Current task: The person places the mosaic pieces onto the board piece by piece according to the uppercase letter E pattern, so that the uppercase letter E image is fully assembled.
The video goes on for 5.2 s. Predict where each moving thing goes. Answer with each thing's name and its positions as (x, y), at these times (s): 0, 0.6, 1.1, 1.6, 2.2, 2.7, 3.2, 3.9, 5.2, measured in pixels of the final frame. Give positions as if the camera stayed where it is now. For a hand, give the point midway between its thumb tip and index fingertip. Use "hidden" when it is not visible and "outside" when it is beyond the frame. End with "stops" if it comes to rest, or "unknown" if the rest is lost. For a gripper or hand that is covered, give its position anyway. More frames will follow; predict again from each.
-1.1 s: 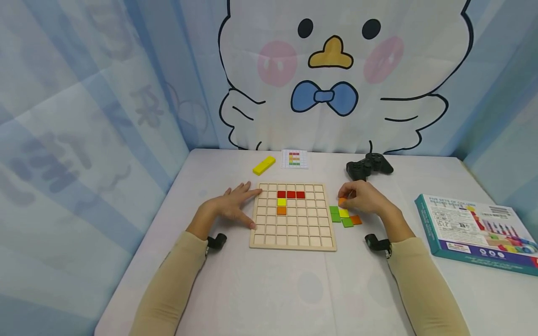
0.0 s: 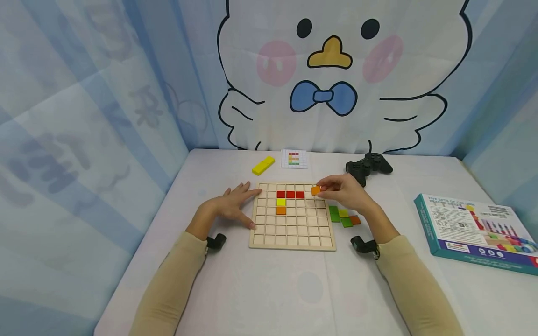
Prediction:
orange square tile: (316, 190) (299, 199) (294, 210) stops
right hand: (318, 190) (303, 201) (295, 210) (295, 211) (295, 212) (297, 200) (311, 194) (335, 200) (354, 217)

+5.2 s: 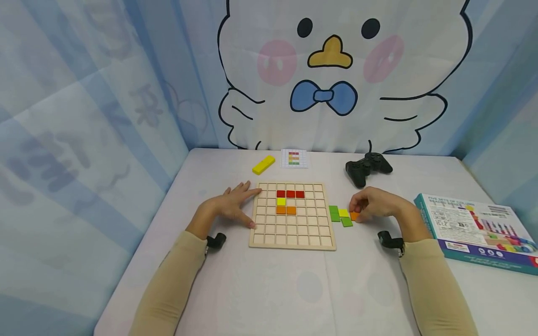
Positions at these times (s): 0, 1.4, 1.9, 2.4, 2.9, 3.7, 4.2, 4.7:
orange square tile: (355, 217) (342, 193) (332, 188) (313, 192) (306, 200) (303, 210) stops
right hand: (354, 217) (343, 192) (334, 189) (317, 192) (308, 200) (305, 211) (305, 211) (312, 199)

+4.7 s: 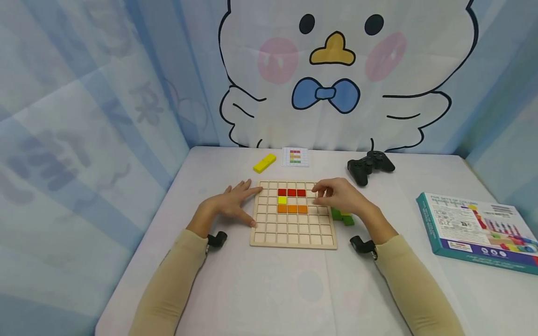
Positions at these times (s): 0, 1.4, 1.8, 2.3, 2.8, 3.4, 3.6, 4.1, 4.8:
yellow square tile: (345, 214) (345, 214) (344, 211) (344, 209) (345, 207) (345, 202) (339, 198) (321, 197) (300, 205)
right hand: (314, 198) (345, 205) (345, 210) (344, 208) (345, 208) (344, 200) (340, 197) (323, 198) (303, 206)

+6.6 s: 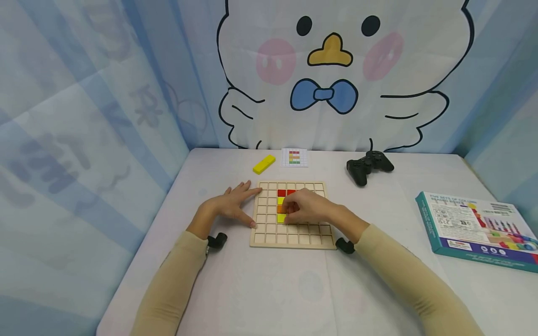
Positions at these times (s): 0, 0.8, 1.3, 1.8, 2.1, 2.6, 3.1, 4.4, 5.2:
green square tile: (348, 221) (348, 221) (348, 221) (348, 221) (348, 221) (346, 220) (346, 215) (343, 200) (312, 194)
right hand: (285, 217) (300, 198) (314, 194) (336, 203) (345, 212) (348, 219) (347, 215) (342, 197) (314, 197)

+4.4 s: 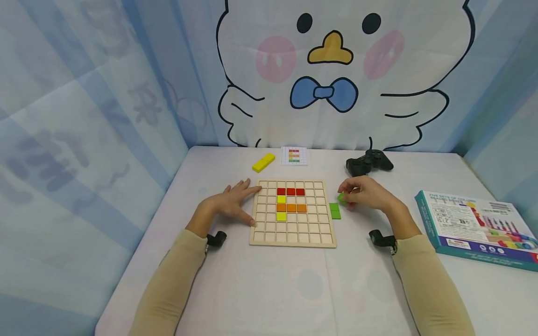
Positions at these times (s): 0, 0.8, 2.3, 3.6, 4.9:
green square tile: (342, 199) (311, 193) (282, 223) stops
right hand: (341, 196) (314, 195) (285, 224) (284, 227) (325, 192)

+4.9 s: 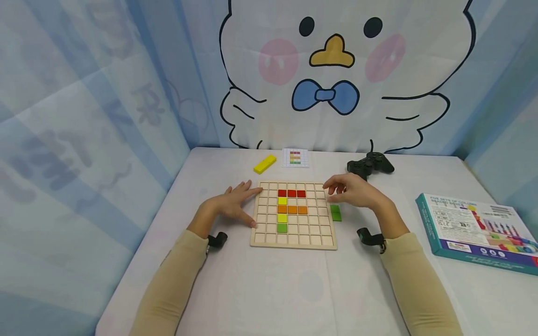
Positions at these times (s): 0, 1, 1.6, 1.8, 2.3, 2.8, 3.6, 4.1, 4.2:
green square tile: (335, 209) (334, 209) (335, 205) (335, 204) (335, 196) (322, 190) (305, 201) (296, 214) (296, 218)
right hand: (326, 194) (335, 207) (337, 205) (337, 205) (335, 195) (325, 190) (307, 203) (300, 216) (299, 220)

